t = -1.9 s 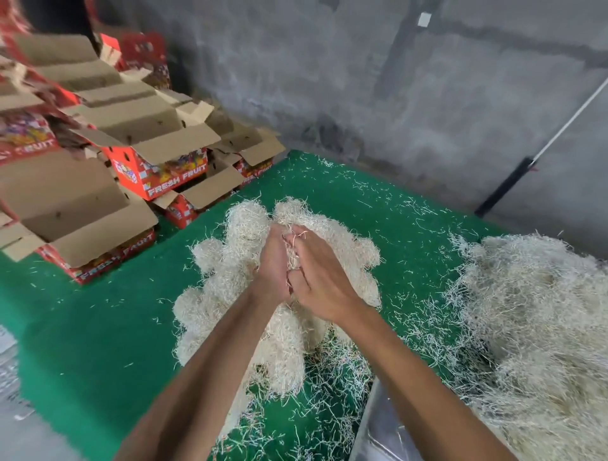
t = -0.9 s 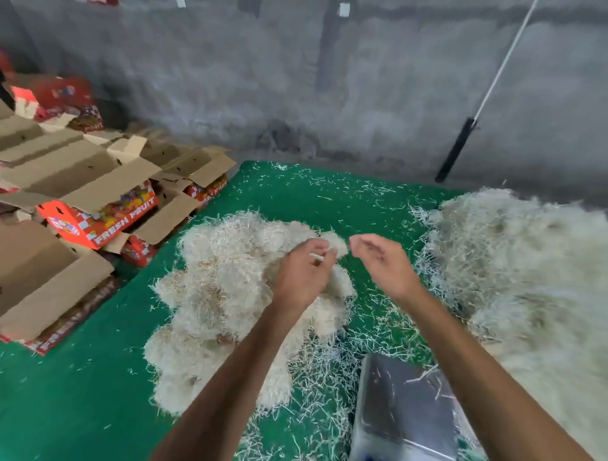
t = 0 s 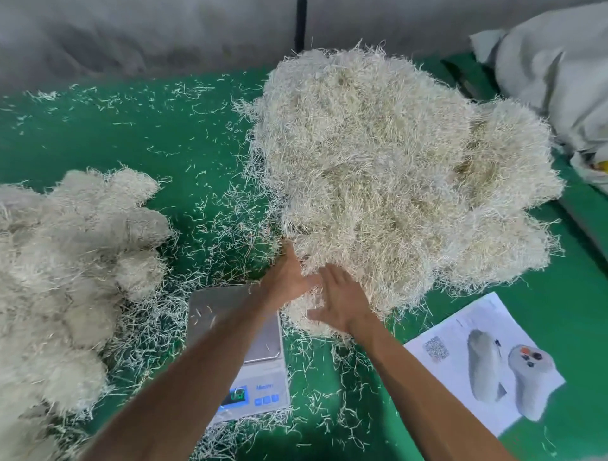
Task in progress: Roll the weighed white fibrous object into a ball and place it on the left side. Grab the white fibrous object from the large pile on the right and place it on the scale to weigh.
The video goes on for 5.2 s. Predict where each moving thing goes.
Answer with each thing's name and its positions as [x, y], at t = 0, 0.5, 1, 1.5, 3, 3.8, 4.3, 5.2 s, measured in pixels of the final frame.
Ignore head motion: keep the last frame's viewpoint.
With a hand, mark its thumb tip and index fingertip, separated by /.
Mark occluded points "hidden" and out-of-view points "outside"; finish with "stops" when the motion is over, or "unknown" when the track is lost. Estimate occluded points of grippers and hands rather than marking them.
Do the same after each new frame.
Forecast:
white fibrous ball: hidden [320, 211] [270, 165] [277, 139] [280, 118] [231, 198] [186, 140] [219, 210]
left hand: [327, 274]/[290, 240] [330, 201]/[291, 192] [291, 128]/[270, 97] [264, 152]/[262, 106] [262, 123]/[270, 87] [245, 164]/[244, 164] [178, 148]/[159, 138] [218, 186]/[220, 200]
right hand: [308, 313]/[320, 266] [331, 205]/[331, 194] [311, 200]/[325, 169] [314, 197]/[327, 186] [305, 157]/[322, 129] [346, 181]/[339, 178] [356, 179]/[354, 179] [360, 187]/[357, 188]

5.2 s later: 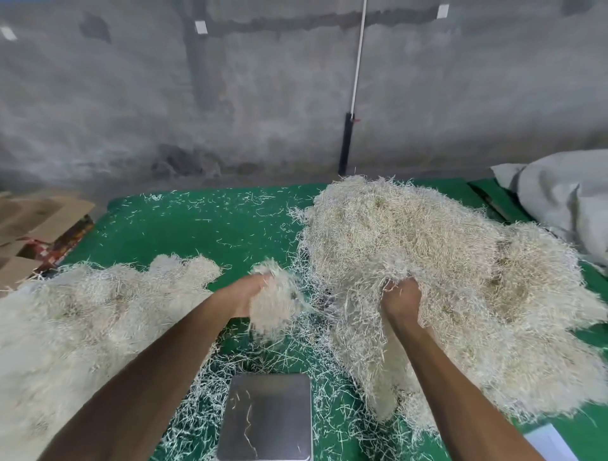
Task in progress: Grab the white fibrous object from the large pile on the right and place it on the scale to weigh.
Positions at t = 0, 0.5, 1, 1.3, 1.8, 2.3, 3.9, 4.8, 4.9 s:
white fibrous ball: [273, 300] [257, 253] [260, 342] [268, 361] [256, 407] [256, 407] [147, 314] [192, 306] [176, 309]
left hand: [276, 281]/[274, 291] [250, 242]/[235, 214] [251, 325]/[243, 313] [214, 380]/[221, 363] [200, 414]/[207, 404] [199, 418]/[208, 410] [115, 314]/[138, 311] [148, 295]/[174, 299] [142, 309]/[129, 308]
right hand: [394, 292]/[391, 292] [363, 308]/[375, 277] [249, 321]/[282, 309] [285, 348]/[302, 315] [299, 380]/[307, 378] [296, 391]/[298, 400] [103, 342]/[132, 309] [169, 306]/[178, 341] [136, 340]/[154, 380]

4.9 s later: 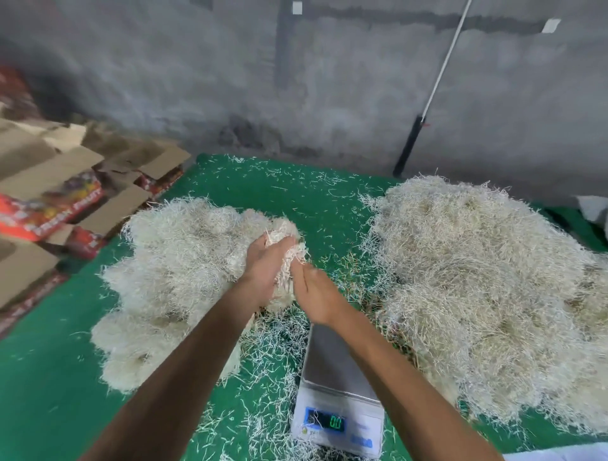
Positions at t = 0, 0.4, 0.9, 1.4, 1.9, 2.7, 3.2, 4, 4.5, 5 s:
white fibrous ball: [285, 251] [222, 234] stops
white fibrous ball: hidden hidden hidden hidden [427, 302] [446, 261] [475, 208] [490, 188] [476, 245] [428, 196]
left hand: [294, 236]/[269, 236] [177, 227]/[188, 227] [206, 249]/[215, 249] [327, 248]/[330, 247] [443, 307]/[416, 283] [425, 251]/[432, 238] [492, 184]/[463, 167] [491, 158]/[508, 172] [471, 264]/[466, 233] [418, 205]/[428, 183]
right hand: [293, 258]/[294, 293] [214, 240]/[230, 217] [232, 219]/[240, 228] [363, 236]/[355, 237] [426, 334]/[439, 293] [434, 277]/[465, 248] [494, 258]/[507, 246] [456, 252]/[476, 241] [491, 245]/[487, 231] [467, 274]/[477, 264]

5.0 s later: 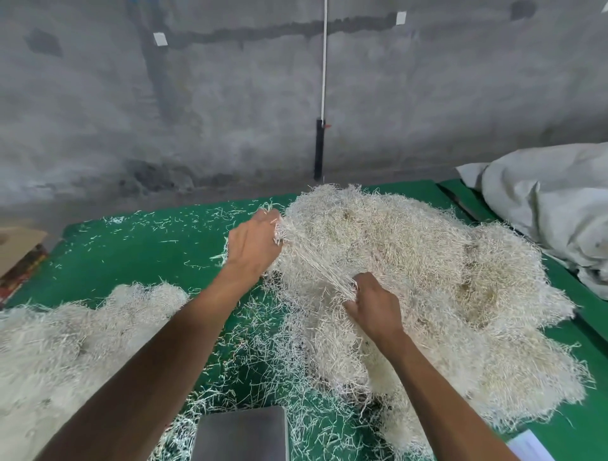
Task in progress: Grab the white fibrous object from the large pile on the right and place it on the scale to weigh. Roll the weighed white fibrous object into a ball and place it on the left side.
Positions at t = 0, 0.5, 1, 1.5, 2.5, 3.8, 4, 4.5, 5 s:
white fibrous ball: [275, 236] [278, 239] [277, 299] [274, 257] [230, 413] outside outside outside [166, 407]
left hand: [273, 246]/[275, 219] [255, 231]/[262, 235] [301, 301]/[285, 283] [264, 259]/[262, 258] [175, 400]/[182, 397] outside outside [190, 427]/[177, 428] [185, 387]/[176, 366]
right hand: [349, 303]/[356, 288] [330, 296]/[339, 287] [351, 303]/[353, 281] [351, 331]/[355, 309] [220, 409]/[285, 360] [268, 435]/[284, 430] [269, 433]/[284, 432] [216, 422]/[210, 428] [171, 358]/[191, 376]

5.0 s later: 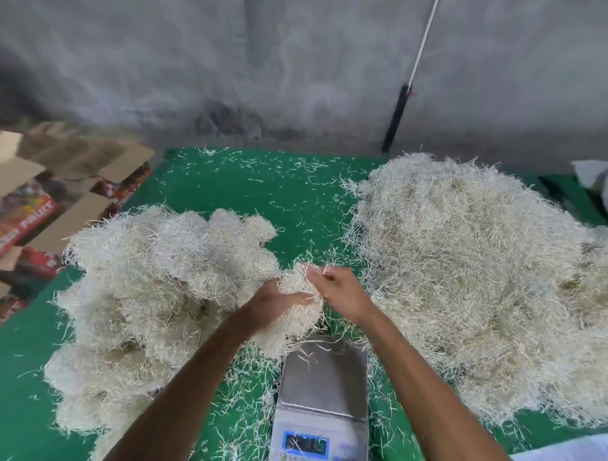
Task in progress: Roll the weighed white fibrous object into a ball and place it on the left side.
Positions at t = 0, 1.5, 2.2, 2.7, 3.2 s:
white fibrous ball: [293, 309] [304, 344] [327, 378] stops
left hand: [315, 296]/[290, 282] [292, 331]/[304, 318] [277, 364]/[273, 388] [281, 384]/[275, 392] [278, 383]/[269, 388]
right hand: [307, 270]/[315, 291] [425, 291]/[430, 290] [353, 349]/[360, 356] [373, 361]/[372, 369] [366, 363]/[366, 366]

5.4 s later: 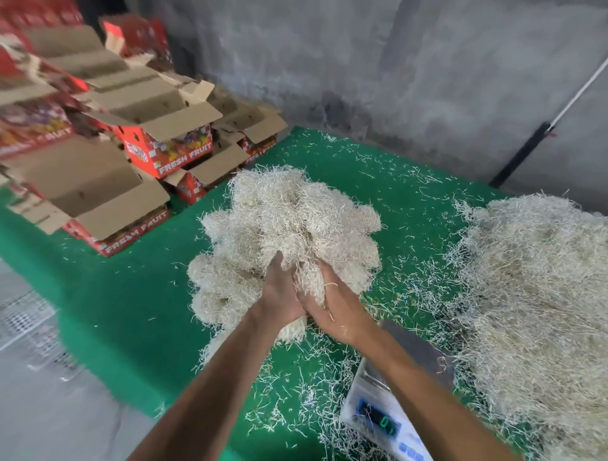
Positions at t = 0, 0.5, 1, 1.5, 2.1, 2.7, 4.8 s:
white fibrous ball: [306, 276] [250, 261] [278, 240] hidden hidden hidden hidden
white fibrous clump: hidden hidden hidden hidden [516, 349] [534, 286] [535, 234]
left hand: [291, 254]/[304, 266] [242, 267]/[240, 255] [319, 263]/[324, 251] [517, 333]/[529, 315] [505, 365]/[518, 326] [524, 268]/[548, 253] [508, 225]/[492, 212]
right hand: [298, 291]/[312, 257] [253, 293]/[266, 246] [314, 274]/[334, 240] [502, 341]/[540, 321] [529, 340]/[526, 343] [530, 322]/[572, 300] [556, 305]/[572, 294]

